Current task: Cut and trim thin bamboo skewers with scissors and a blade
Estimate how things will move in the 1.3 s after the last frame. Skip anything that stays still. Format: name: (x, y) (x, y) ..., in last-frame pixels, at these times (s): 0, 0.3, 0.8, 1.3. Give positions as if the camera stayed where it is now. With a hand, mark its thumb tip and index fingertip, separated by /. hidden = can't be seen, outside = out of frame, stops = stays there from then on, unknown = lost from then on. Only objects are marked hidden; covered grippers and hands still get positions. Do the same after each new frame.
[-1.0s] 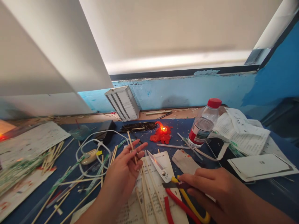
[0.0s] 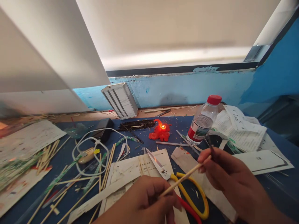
short bamboo skewer: (184, 177) (187, 168) (182, 172) (178, 182)
small dark blade: (211, 148) (212, 137) (205, 151) (189, 151)
left hand: (177, 189)/(177, 202) (141, 147)/(133, 135) (145, 147)/(144, 137) (184, 194)/(181, 194)
right hand: (203, 158)/(201, 161) (206, 151)/(202, 150) (196, 156)/(193, 159) (194, 163)/(184, 161)

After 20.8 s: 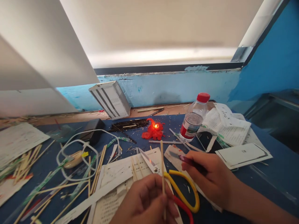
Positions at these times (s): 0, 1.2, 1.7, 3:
short bamboo skewer: (163, 176) (152, 162) (167, 173) (125, 142)
small dark blade: (186, 161) (180, 174) (162, 177) (160, 185)
left hand: (173, 192)/(171, 199) (161, 168)/(162, 175) (170, 185)/(168, 194) (134, 144)/(140, 144)
right hand: (183, 164)/(186, 174) (181, 180)/(176, 191) (169, 192)/(169, 210) (172, 198)/(168, 197)

